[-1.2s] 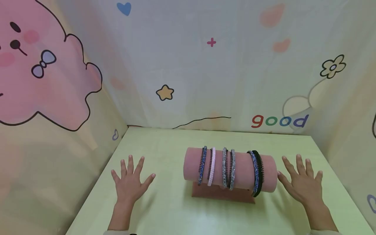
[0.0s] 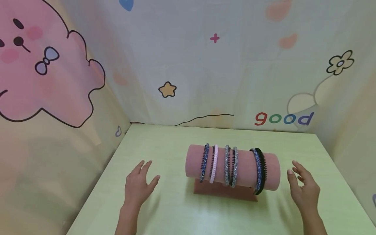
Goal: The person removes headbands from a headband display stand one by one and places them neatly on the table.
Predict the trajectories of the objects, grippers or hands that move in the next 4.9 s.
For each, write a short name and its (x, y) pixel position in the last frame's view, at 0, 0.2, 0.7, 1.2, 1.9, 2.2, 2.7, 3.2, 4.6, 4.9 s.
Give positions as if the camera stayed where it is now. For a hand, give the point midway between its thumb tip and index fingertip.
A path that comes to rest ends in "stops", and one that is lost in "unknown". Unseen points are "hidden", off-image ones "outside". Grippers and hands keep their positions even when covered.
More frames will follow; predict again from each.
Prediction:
left hand: (159, 166) (163, 165) (172, 164) (176, 161) (189, 158) (197, 157) (204, 155) (207, 152) (204, 155) (203, 154)
right hand: (287, 162) (286, 162) (279, 156) (269, 150) (264, 152) stops

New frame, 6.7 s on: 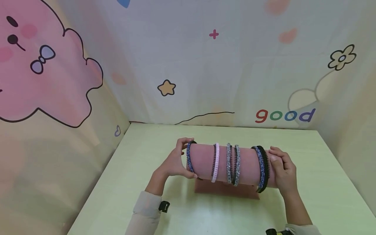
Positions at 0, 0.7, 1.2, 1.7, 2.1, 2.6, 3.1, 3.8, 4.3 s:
blue glitter headband: (189, 157) (182, 158) (183, 160) (181, 159) (177, 155) (171, 151) (170, 147) (170, 144) (172, 140)
left hand: (195, 154) (188, 156) (186, 157) (183, 156) (178, 155) (172, 155) (172, 152) (173, 149) (175, 146)

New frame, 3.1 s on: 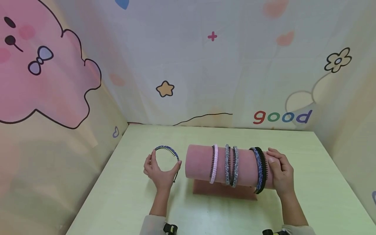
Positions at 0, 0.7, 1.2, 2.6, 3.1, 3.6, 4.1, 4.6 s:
blue glitter headband: (169, 149) (169, 145) (171, 141) (171, 148) stops
left hand: (171, 153) (172, 150) (173, 147) (174, 154) (175, 153) (177, 147) (181, 144) (188, 148)

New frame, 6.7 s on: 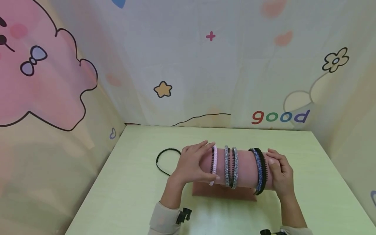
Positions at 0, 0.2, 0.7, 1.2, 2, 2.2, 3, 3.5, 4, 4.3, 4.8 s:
light pink headband: (214, 164) (215, 164) (215, 164) (207, 163) (198, 162) (196, 162) (193, 160) (192, 162) (190, 160) (189, 159) (184, 161)
left hand: (216, 157) (217, 159) (217, 160) (212, 160) (202, 159) (201, 156) (198, 157) (197, 158) (196, 158) (194, 157) (189, 156)

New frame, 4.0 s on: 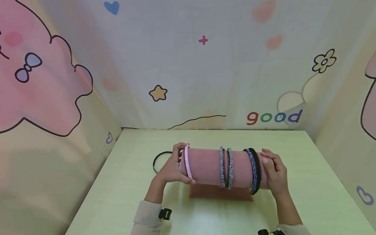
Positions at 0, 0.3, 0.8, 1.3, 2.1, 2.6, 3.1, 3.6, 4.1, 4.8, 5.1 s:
light pink headband: (187, 162) (185, 161) (180, 163) (177, 161) (161, 151) (152, 149) (146, 148) (143, 149) stops
left hand: (192, 159) (191, 159) (185, 158) (179, 156) (164, 153) (155, 154) (150, 155) (147, 156) (145, 158) stops

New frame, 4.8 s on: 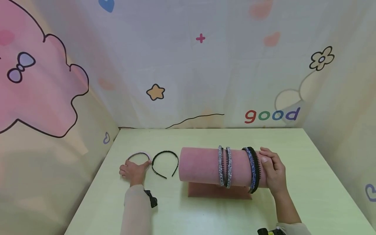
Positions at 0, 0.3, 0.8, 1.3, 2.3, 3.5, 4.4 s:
left hand: (145, 159) (145, 160) (148, 155) (148, 154) (166, 151) (202, 155) (223, 156)

